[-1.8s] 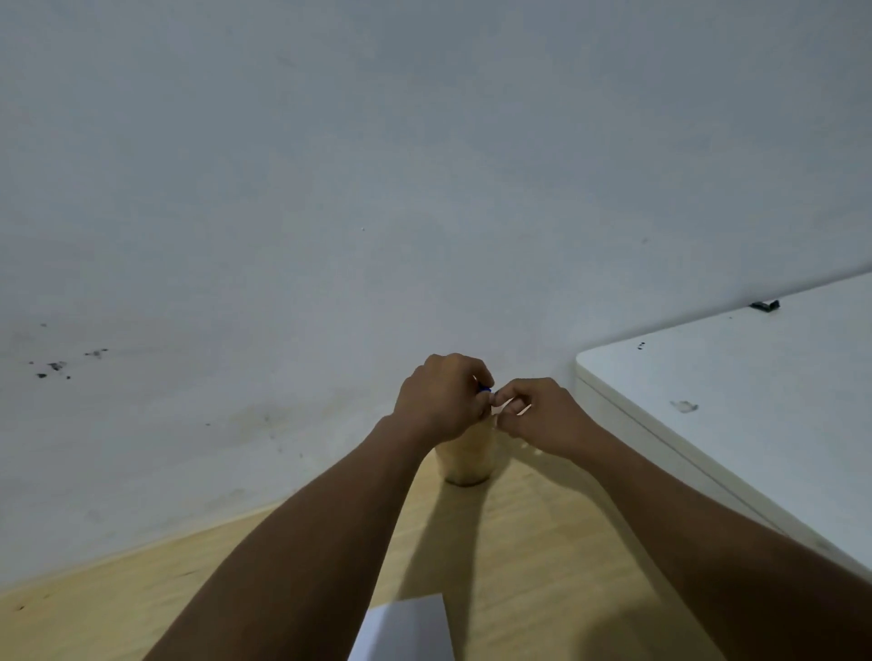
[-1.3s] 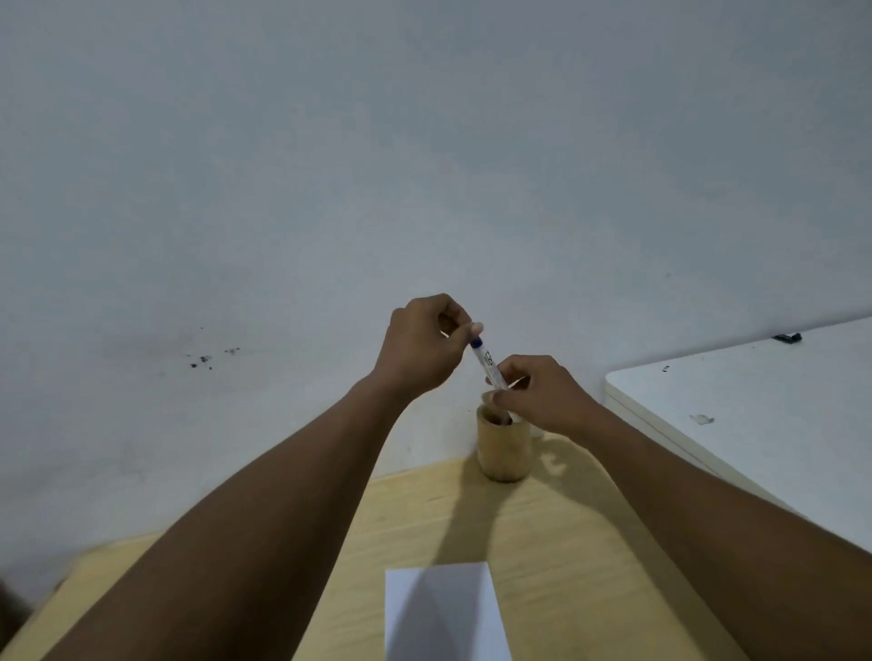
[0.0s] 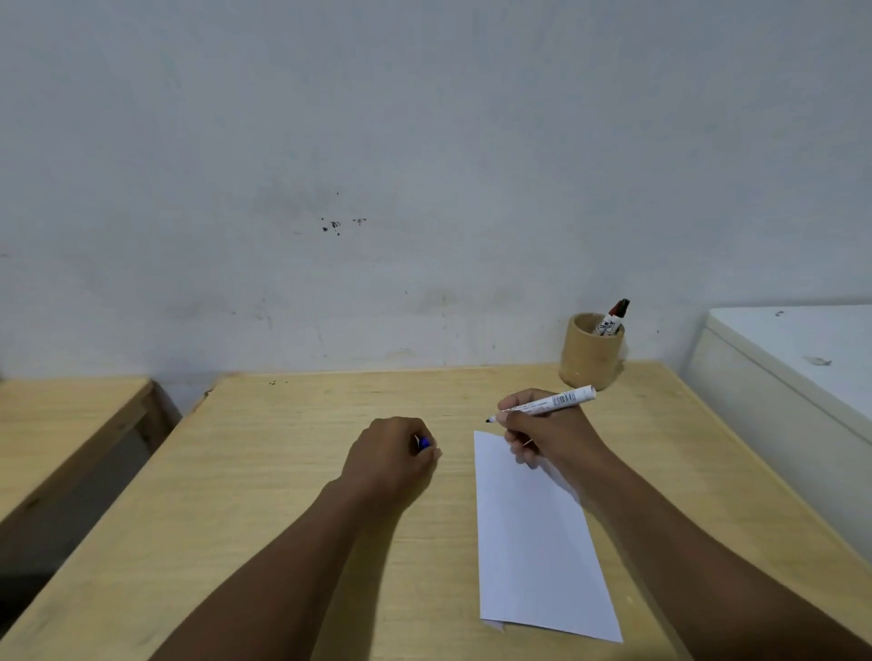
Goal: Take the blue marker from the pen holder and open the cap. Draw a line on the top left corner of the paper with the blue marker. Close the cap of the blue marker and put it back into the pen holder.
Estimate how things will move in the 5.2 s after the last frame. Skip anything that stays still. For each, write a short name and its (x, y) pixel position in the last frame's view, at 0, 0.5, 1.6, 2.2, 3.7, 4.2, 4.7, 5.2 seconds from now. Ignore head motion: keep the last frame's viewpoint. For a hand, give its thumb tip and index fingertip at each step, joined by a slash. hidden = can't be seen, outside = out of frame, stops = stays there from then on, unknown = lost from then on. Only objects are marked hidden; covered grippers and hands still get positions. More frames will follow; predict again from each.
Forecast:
blue marker with white barrel: (545, 405) (539, 420) (532, 411) (563, 381) (614, 273) (609, 324) stops
blue marker cap: (422, 443) (422, 443) (422, 443) (423, 428) (611, 243) (621, 310) stops
black marker with white barrel: (609, 326) (609, 326) (609, 326) (609, 326) hidden hidden (613, 326) (621, 251)
black marker cap: (621, 308) (621, 308) (621, 308) (621, 308) hidden hidden hidden (617, 215)
left hand: (434, 449)/(431, 455) (485, 496)/(490, 483) (482, 502)/(482, 487) (437, 431)/(435, 424) (605, 230)/(585, 234) (587, 283)/(585, 270) (625, 302)/(625, 299) (617, 201)/(618, 197)
right hand: (501, 417)/(501, 414) (496, 418)/(497, 425) (492, 415)/(494, 426) (547, 380)/(537, 388) (607, 293)/(610, 287) (616, 319)/(611, 310) (649, 336)/(636, 328) (619, 269)/(619, 264)

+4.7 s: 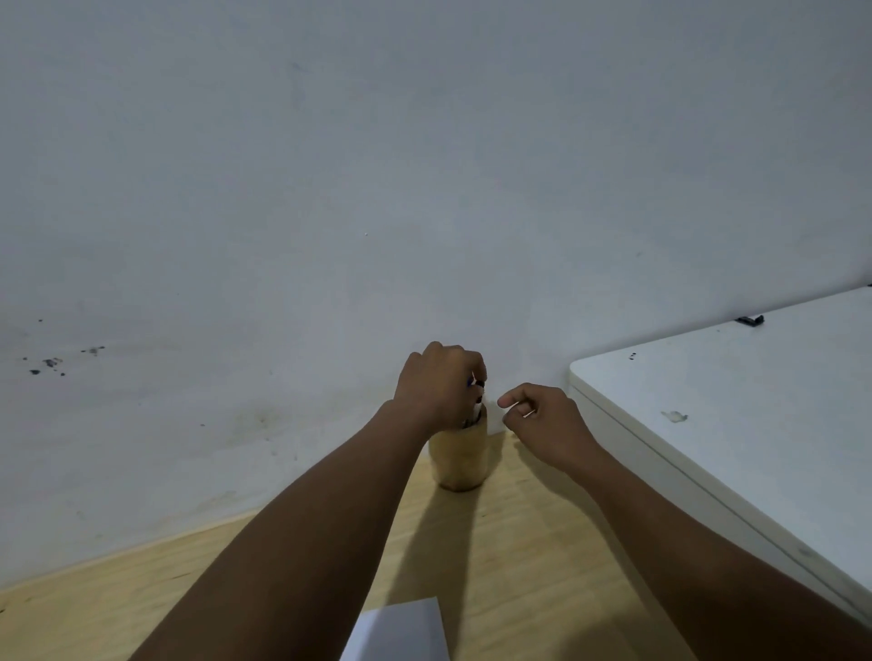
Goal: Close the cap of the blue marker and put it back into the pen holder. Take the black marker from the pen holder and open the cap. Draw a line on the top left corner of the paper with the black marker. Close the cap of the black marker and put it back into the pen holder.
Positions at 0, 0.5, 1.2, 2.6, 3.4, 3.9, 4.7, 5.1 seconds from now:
black marker with white barrel: (477, 406) (453, 336) (347, 522) (385, 570) (427, 516) (393, 537) (389, 541) (394, 531)
black marker cap: hidden (433, 301) (267, 554) hidden outside (227, 637) (295, 534) (308, 524)
left hand: (479, 382)/(481, 376) (428, 286)/(430, 280) (248, 559)/(261, 572) outside outside outside/(228, 636) (287, 526)/(287, 521) (303, 524)/(303, 521)
right hand: (513, 415)/(499, 407) (451, 364)/(453, 355) (277, 531)/(276, 559) (331, 621)/(335, 624) (376, 529)/(373, 529) (372, 543)/(355, 547) (376, 539)/(375, 541) (383, 534)/(376, 534)

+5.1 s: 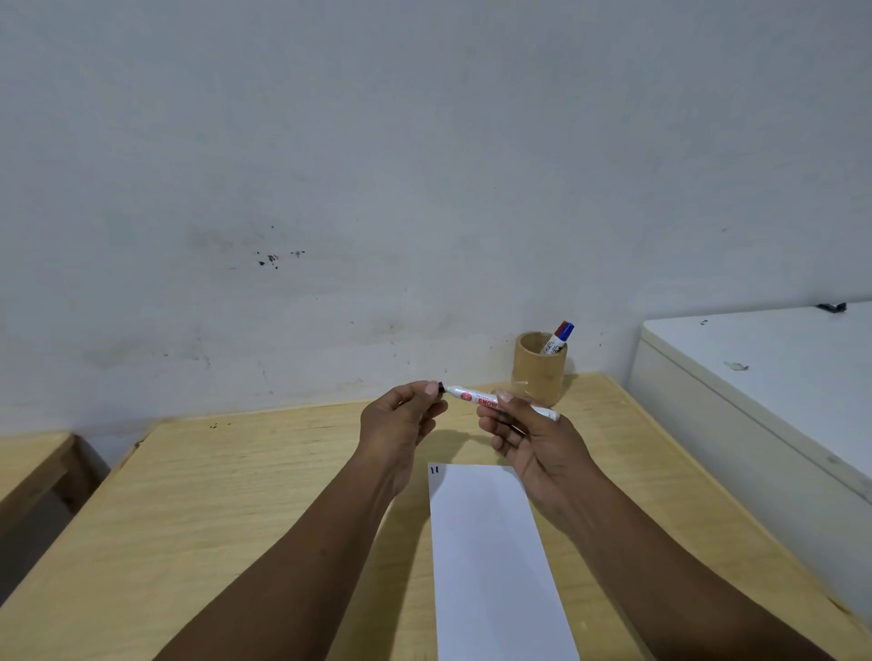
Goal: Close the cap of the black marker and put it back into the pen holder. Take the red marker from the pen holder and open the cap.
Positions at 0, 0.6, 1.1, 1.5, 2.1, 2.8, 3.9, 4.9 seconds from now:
black marker with white barrel: (500, 402) (504, 401) (515, 413) (551, 345) (559, 333) (556, 348) stops
black marker cap: (439, 388) (447, 394) (497, 369) (562, 306) (581, 309) (564, 337) stops
red marker with white barrel: hidden hidden hidden hidden hidden (544, 329) (449, 383) (493, 448)
red marker cap: (560, 328) (560, 328) (560, 328) hidden hidden (546, 303) (385, 395) (405, 478)
left hand: (437, 386)/(436, 386) (445, 388)/(449, 390) (503, 359)/(496, 356) (522, 325)/(515, 325) (531, 325)/(538, 317) (549, 305)/(544, 302) (387, 391)/(391, 401) (436, 486)/(425, 464)
right hand: (497, 397)/(489, 398) (497, 394)/(490, 399) (509, 423)/(514, 420) (551, 354)/(553, 347) (557, 338)/(557, 333) (562, 345)/(572, 328) (417, 374)/(419, 386) (475, 445)/(463, 458)

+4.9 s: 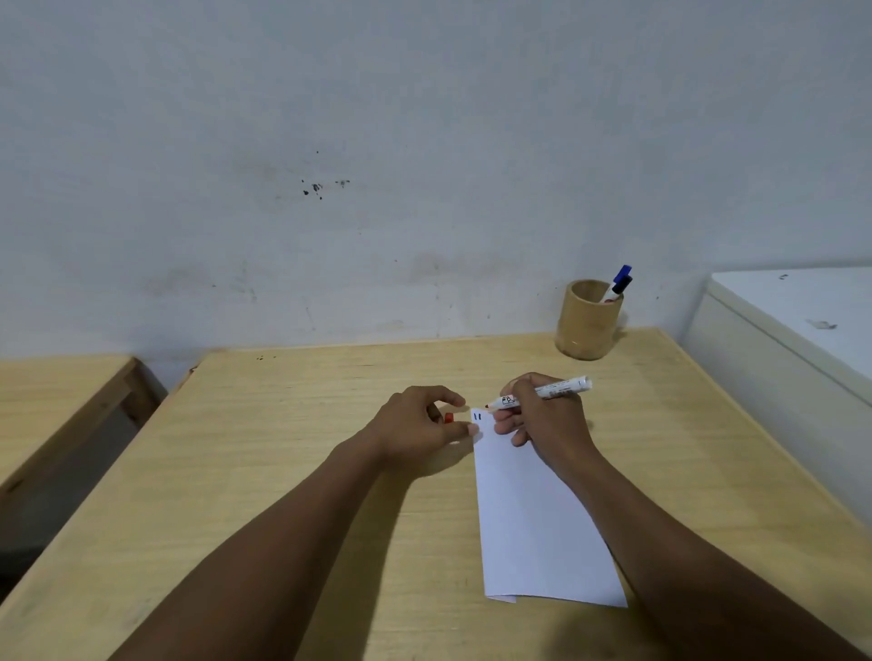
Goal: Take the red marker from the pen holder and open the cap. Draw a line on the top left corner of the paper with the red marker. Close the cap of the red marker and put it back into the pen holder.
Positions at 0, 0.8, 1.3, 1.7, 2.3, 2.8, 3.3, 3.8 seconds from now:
red marker with white barrel: (540, 394) (532, 394) (571, 341) (565, 330) (575, 325) (564, 319) (600, 253) (597, 294)
red marker cap: (448, 417) (449, 422) (433, 392) (485, 317) (513, 320) (510, 279) (605, 223) (602, 283)
left hand: (480, 427)/(467, 406) (486, 448)/(466, 411) (451, 400)/(450, 403) (481, 314)/(487, 323) (512, 316)/(514, 323) (519, 268)/(512, 288) (621, 226)/(611, 222) (565, 265)/(559, 249)
right hand: (520, 390)/(507, 402) (490, 412)/(502, 419) (550, 322)/(535, 335) (559, 319)/(551, 329) (564, 313)/(552, 323) (580, 300)/(542, 333) (597, 258)/(595, 247) (586, 277)/(595, 273)

